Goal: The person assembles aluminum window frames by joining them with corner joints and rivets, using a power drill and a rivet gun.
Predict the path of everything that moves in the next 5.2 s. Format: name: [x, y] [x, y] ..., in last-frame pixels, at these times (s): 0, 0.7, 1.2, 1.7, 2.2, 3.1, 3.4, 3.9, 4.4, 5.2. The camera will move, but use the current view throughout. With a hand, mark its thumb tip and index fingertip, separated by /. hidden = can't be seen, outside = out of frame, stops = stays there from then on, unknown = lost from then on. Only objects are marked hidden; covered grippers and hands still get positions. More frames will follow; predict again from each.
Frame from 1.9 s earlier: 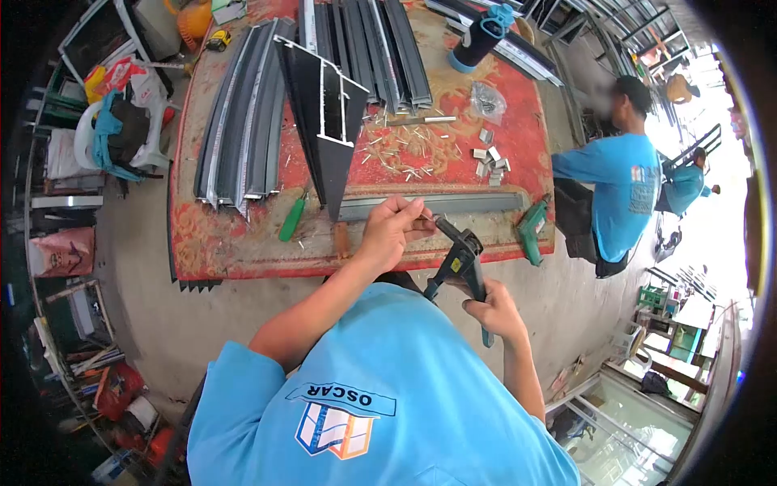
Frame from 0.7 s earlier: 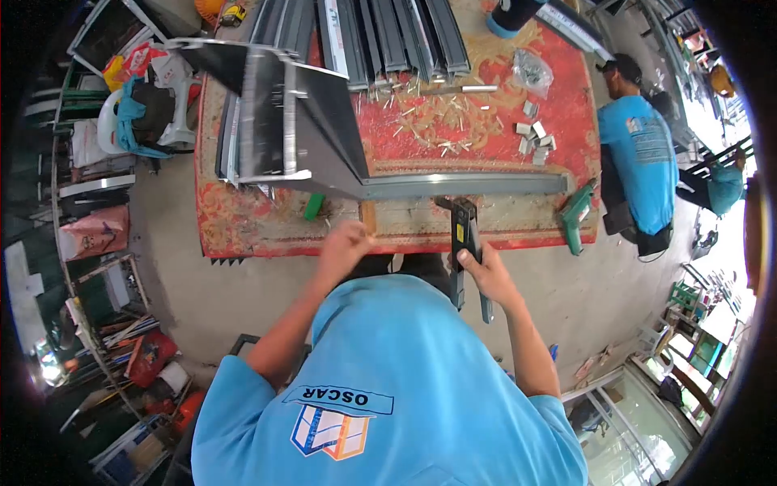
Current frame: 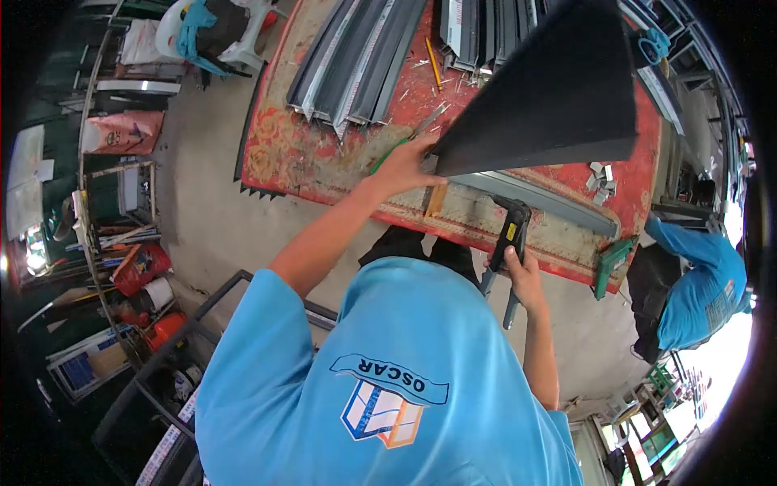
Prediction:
black hand rivet gun: [511, 241] [490, 224] [502, 206] [498, 200] [493, 194] [484, 200] [495, 196] [491, 202] [504, 194] [540, 198]
L-shaped dark aluminum window frame: [455, 156] [456, 153] [494, 160] [489, 155] [474, 152] [480, 148] [467, 154] [486, 155] [475, 154] [499, 157]
left hand: [443, 184]/[443, 141] [435, 184]/[437, 152] [446, 182]/[450, 158] [442, 180]/[448, 158] [434, 183]/[434, 149] [438, 181]/[446, 150] [432, 182]/[430, 150] [445, 181]/[448, 163] [437, 181]/[439, 164] [452, 179]/[454, 152]
right hand: [509, 247]/[498, 250] [483, 228]/[472, 234] [476, 213]/[464, 216] [476, 213]/[464, 211] [474, 206]/[461, 212] [467, 228]/[463, 232] [465, 211]/[456, 227] [473, 234]/[466, 234] [483, 222]/[465, 224] [509, 222]/[513, 223]

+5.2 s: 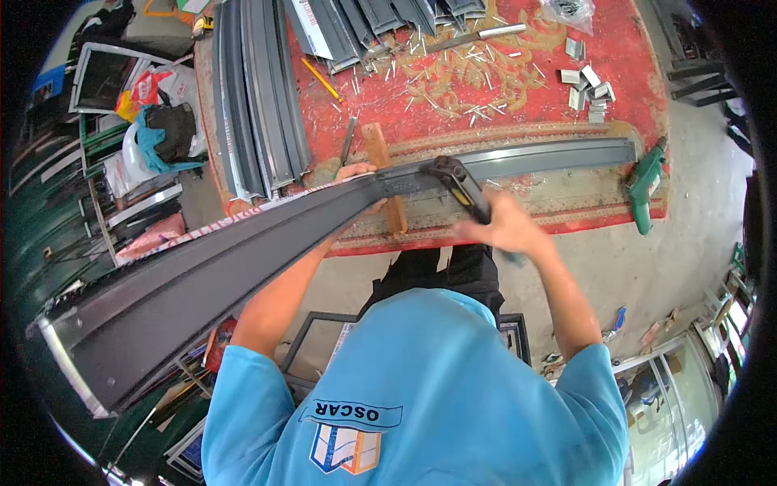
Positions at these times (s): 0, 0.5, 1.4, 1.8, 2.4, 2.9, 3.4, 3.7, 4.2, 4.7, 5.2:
black hand rivet gun: [467, 194] [474, 115] [494, 124] stops
green power drill: [645, 182] [645, 182] [645, 182] [645, 182] [645, 182] [645, 182] [645, 182] [645, 182] [645, 182] [645, 176] [668, 206]
L-shaped dark aluminum window frame: [361, 194] [360, 185] [363, 183] [362, 178] [364, 175] [387, 170] [375, 177] [382, 169] [362, 186] [365, 191] [357, 208]
left hand: [386, 198]/[371, 171] [377, 201]/[370, 181] [380, 216]/[373, 186] [364, 189]/[371, 180] [370, 182]/[374, 167] [310, 173]/[305, 152] [373, 228]/[337, 173] [389, 202]/[360, 161] [382, 204]/[369, 175] [386, 203]/[370, 171] [365, 209]/[351, 188]
right hand: [458, 226]/[474, 217] [481, 130]/[484, 98] [428, 203]/[419, 165] [424, 202]/[417, 166] [425, 203]/[420, 168] [423, 201]/[413, 164] [426, 193]/[414, 156] [427, 195]/[416, 159] [432, 196]/[419, 161] [630, 190]/[663, 178] [655, 213]/[665, 212]

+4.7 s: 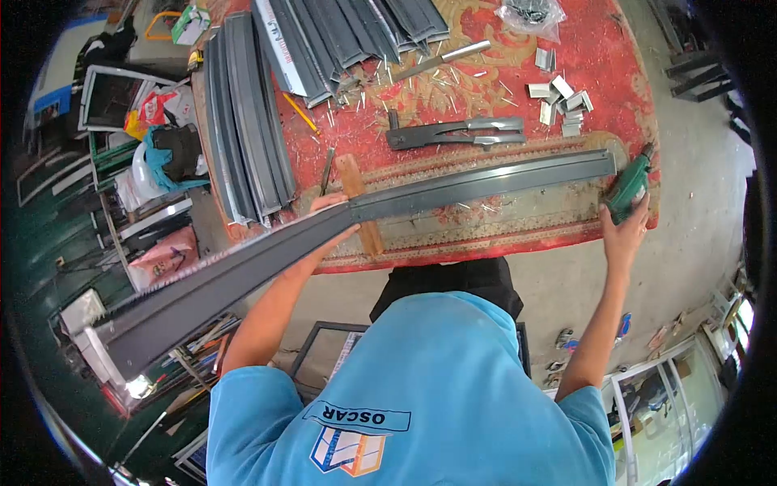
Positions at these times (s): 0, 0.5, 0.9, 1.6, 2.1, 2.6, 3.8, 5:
green power drill: [629, 187] [656, 215] [528, 229] [432, 211] [429, 207] [424, 191] stops
right hand: [608, 204]/[645, 189] [639, 226]/[653, 223] [543, 239]/[532, 214] [441, 213]/[438, 195] [432, 211]/[432, 194] [423, 186]/[429, 180] [435, 198]/[420, 172] [431, 208]/[414, 174]

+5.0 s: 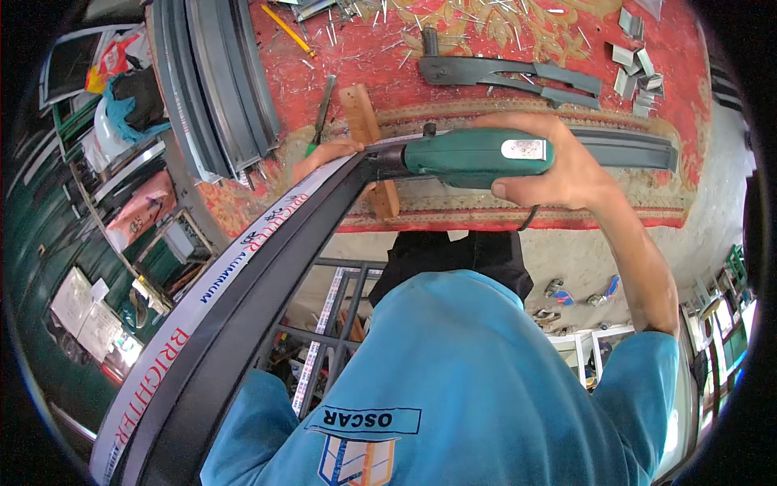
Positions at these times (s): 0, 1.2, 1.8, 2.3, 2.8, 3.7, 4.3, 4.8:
green power drill: [476, 158] [522, 190] [651, 314] [681, 206] [680, 196] [674, 205] stops
L-shaped dark aluminum window frame: [353, 175] [350, 175] [325, 175] [323, 160] [328, 177] [342, 218] [337, 202] [337, 206]
right hand: [503, 194]/[474, 133] [550, 237]/[528, 165] [640, 352]/[661, 313] [660, 216]/[696, 228] [651, 207]/[692, 216] [563, 187]/[586, 145] [555, 171]/[577, 134] [558, 176]/[580, 139]

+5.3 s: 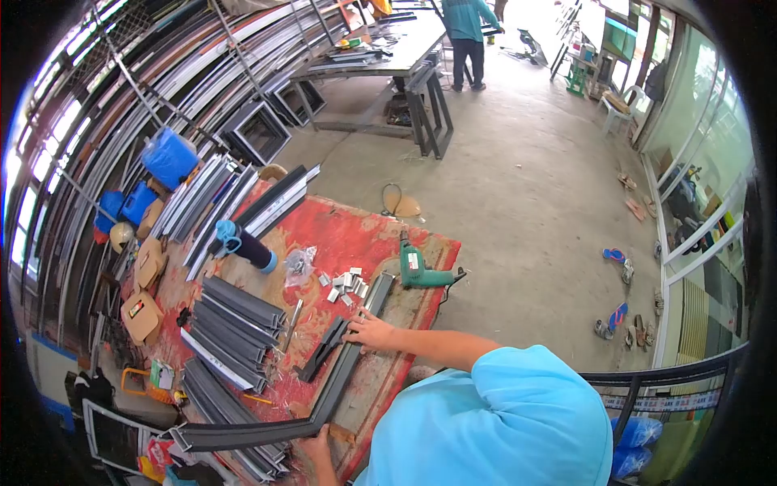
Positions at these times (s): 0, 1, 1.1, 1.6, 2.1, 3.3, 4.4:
black hand rivet gun: [322, 350] [322, 350] [322, 350] [322, 350] [322, 350] [322, 350] [302, 351]
left hand: [329, 426]/[305, 423] [326, 424]/[306, 420] [326, 425]/[305, 420] [327, 425]/[303, 422] [328, 424]/[307, 423] [329, 423]/[304, 421] [327, 444]/[314, 445]
right hand: [364, 353]/[343, 338] [356, 389]/[343, 366] [347, 390]/[338, 366] [262, 396]/[241, 394] [262, 418]/[245, 414] [375, 412]/[373, 402] [320, 340]/[319, 339]

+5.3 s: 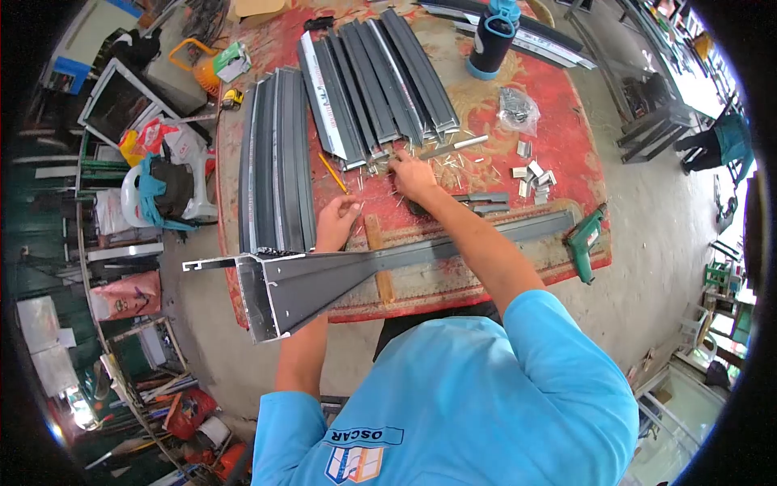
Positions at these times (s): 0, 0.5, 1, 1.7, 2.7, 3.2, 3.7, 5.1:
black hand rivet gun: [464, 202] [464, 202] [464, 202] [454, 201] [522, 375] [464, 358] [461, 357] [447, 329]
small silver rivet: hidden hidden [364, 177] hidden [390, 318] [441, 300] [436, 311] [416, 285]
left hand: [357, 206]/[354, 200] [361, 188]/[358, 182] [357, 176]/[364, 179] [304, 268]/[309, 262] [390, 322]/[392, 316] [430, 284]/[437, 283] [423, 297]/[428, 289] [370, 288]/[347, 257]
right hand: [397, 175]/[395, 168] [395, 175]/[393, 169] [370, 178]/[373, 177] [463, 205]/[461, 184] [525, 392]/[523, 381] [478, 380]/[475, 358] [471, 382]/[468, 353] [446, 335]/[447, 323]

